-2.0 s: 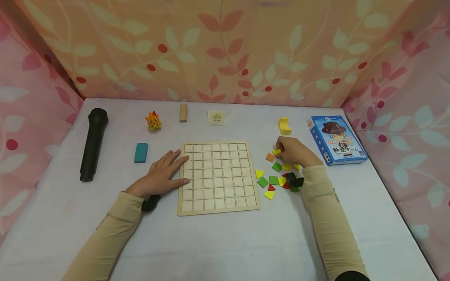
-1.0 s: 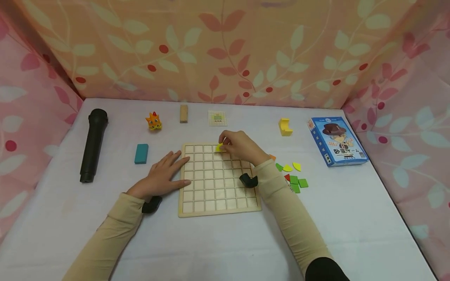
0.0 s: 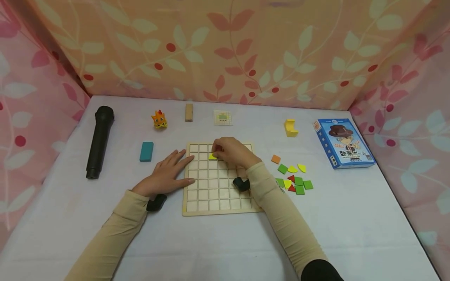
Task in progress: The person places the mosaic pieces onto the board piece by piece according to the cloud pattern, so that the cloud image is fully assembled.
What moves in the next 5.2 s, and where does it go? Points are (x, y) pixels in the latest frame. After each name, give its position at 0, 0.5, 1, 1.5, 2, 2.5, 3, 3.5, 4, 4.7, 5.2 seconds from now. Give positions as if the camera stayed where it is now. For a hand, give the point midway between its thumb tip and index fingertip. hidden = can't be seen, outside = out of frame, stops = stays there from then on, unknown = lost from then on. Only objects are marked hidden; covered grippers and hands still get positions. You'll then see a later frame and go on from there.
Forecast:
orange square tile: (276, 159) (276, 159) (276, 159) (276, 159) (275, 158) (272, 156) (247, 150) (225, 154) (222, 156) stops
right hand: (211, 155) (210, 155) (216, 151) (270, 149) (273, 158) (271, 158) (244, 151) (223, 155) (219, 157) (224, 152) (280, 156)

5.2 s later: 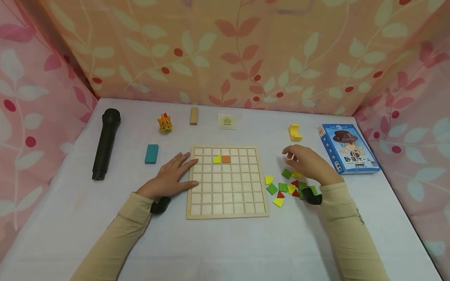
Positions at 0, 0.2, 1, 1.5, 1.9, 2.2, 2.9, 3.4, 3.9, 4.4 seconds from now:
yellow quarter-circle tile: (307, 173) (307, 173) (308, 172) (290, 157) (263, 153) (239, 155) (235, 159) stops
right hand: (284, 160) (298, 169) (305, 174) (286, 160) (260, 154) (240, 156) (235, 158) (234, 162) (233, 162) (254, 158)

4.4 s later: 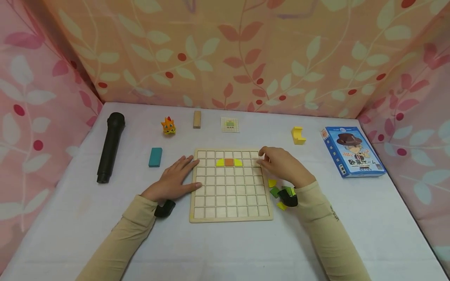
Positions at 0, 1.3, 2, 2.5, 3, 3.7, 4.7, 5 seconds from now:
yellow quarter-circle tile: (272, 183) (273, 183) (266, 170) (254, 167) (250, 168) stops
right hand: (258, 161) (272, 185) (263, 174) (253, 168) (249, 168) (248, 173) (248, 173) (269, 164)

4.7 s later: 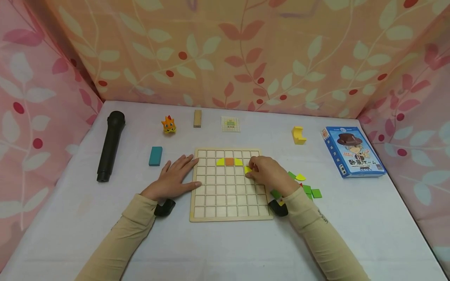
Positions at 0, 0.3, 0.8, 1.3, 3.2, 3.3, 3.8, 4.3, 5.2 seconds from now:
yellow quarter-circle tile: (301, 177) (300, 177) (299, 176) (299, 175) (251, 179) stops
right hand: (248, 173) (269, 164) (295, 175) (296, 178) (250, 181) (249, 181) (250, 179) (262, 176) (294, 194)

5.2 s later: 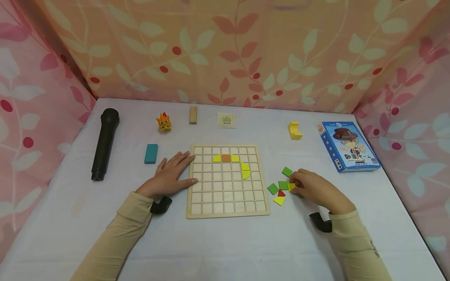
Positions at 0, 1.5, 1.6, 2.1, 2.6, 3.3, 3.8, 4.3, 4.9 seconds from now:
yellow quarter-circle tile: (291, 187) (269, 163) (261, 161) (223, 158) (208, 164) stops
right hand: (290, 189) (264, 167) (258, 164) (222, 159) (206, 163) (205, 168) (206, 168) (239, 148) (277, 202)

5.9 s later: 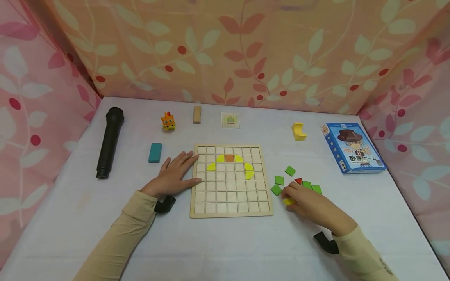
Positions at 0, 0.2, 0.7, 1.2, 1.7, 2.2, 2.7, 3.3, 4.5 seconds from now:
yellow quarter-circle tile: (288, 201) (290, 202) (283, 199) (249, 178) (219, 175) (212, 176) stops
right hand: (284, 205) (287, 207) (281, 203) (245, 182) (219, 176) (212, 175) (210, 176) (208, 176) (280, 165)

